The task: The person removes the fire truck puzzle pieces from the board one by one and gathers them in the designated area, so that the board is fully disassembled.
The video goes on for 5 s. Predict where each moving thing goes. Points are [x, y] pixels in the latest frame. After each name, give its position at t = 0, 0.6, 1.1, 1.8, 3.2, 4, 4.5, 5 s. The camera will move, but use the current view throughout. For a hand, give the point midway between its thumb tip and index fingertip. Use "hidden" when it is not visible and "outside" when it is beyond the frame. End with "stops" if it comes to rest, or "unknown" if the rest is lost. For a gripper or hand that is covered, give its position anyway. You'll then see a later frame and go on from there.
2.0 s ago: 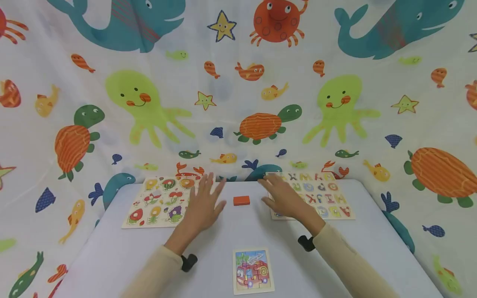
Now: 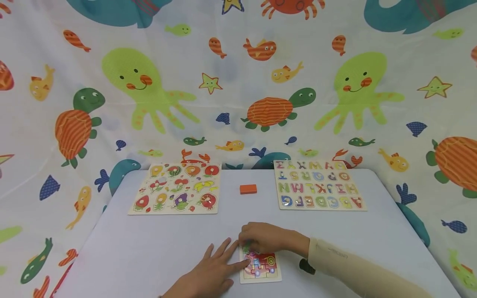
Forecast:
puzzle corner piece with green tree and sky: [247, 249] [281, 231] hidden hidden hidden hidden [280, 230] [280, 230]
puzzle edge piece with sky and ladder: [258, 246] [258, 246] [258, 246] [258, 246] [260, 243] [265, 228] [297, 230] hidden
right hand: [239, 251] [276, 232] [263, 235] [251, 249] [254, 246] [263, 231] [295, 231] [267, 243]

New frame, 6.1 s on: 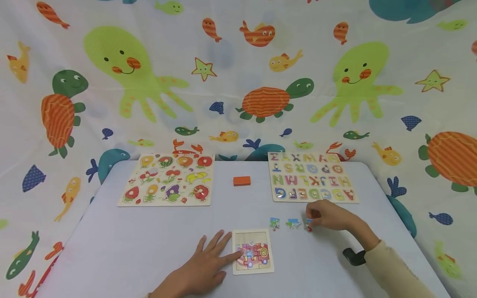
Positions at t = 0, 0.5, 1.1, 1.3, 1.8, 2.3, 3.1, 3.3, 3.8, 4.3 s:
puzzle edge piece with truck windshield: [241, 248] [241, 248] [241, 248] [241, 249] [240, 250] [273, 241] hidden hidden hidden hidden
left hand: [231, 268] [230, 267] [230, 268] [229, 276] stops
right hand: [305, 224] [288, 224] [237, 252] [237, 252] [235, 253] [268, 242] [254, 244] [243, 252] stops

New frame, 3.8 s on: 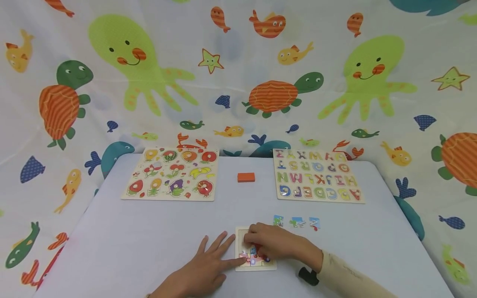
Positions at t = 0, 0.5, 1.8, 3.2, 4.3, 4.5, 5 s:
red and blue puzzle center piece: [253, 249] [256, 244] [300, 238] stops
red puzzle piece with yellow hose: [266, 249] [266, 249] [266, 249] [307, 240] [319, 241] stops
left hand: [231, 272] [232, 272] [231, 272] [232, 273] [232, 273] [232, 272] [226, 281]
right hand: [248, 252] [247, 250] [290, 237] [302, 246] [258, 256] [242, 259] [242, 258]

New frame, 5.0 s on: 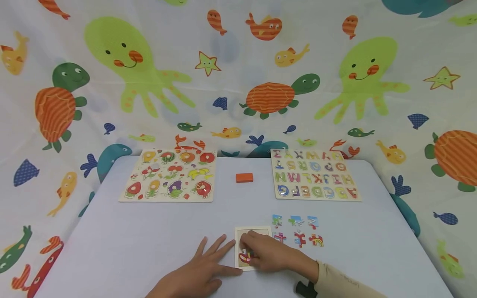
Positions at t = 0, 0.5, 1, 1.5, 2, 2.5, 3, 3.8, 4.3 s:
puzzle corner piece with truck bumper: [245, 257] [249, 253] [283, 258] hidden hidden hidden [282, 259] stops
red puzzle edge piece with front wheel: [254, 260] [254, 260] [254, 260] [254, 260] [253, 259] [254, 260] [292, 258] [300, 256] hidden
right hand: [241, 259] [245, 254] [278, 259] [266, 258] [247, 260] [248, 261] [288, 261] [287, 256] [259, 259]

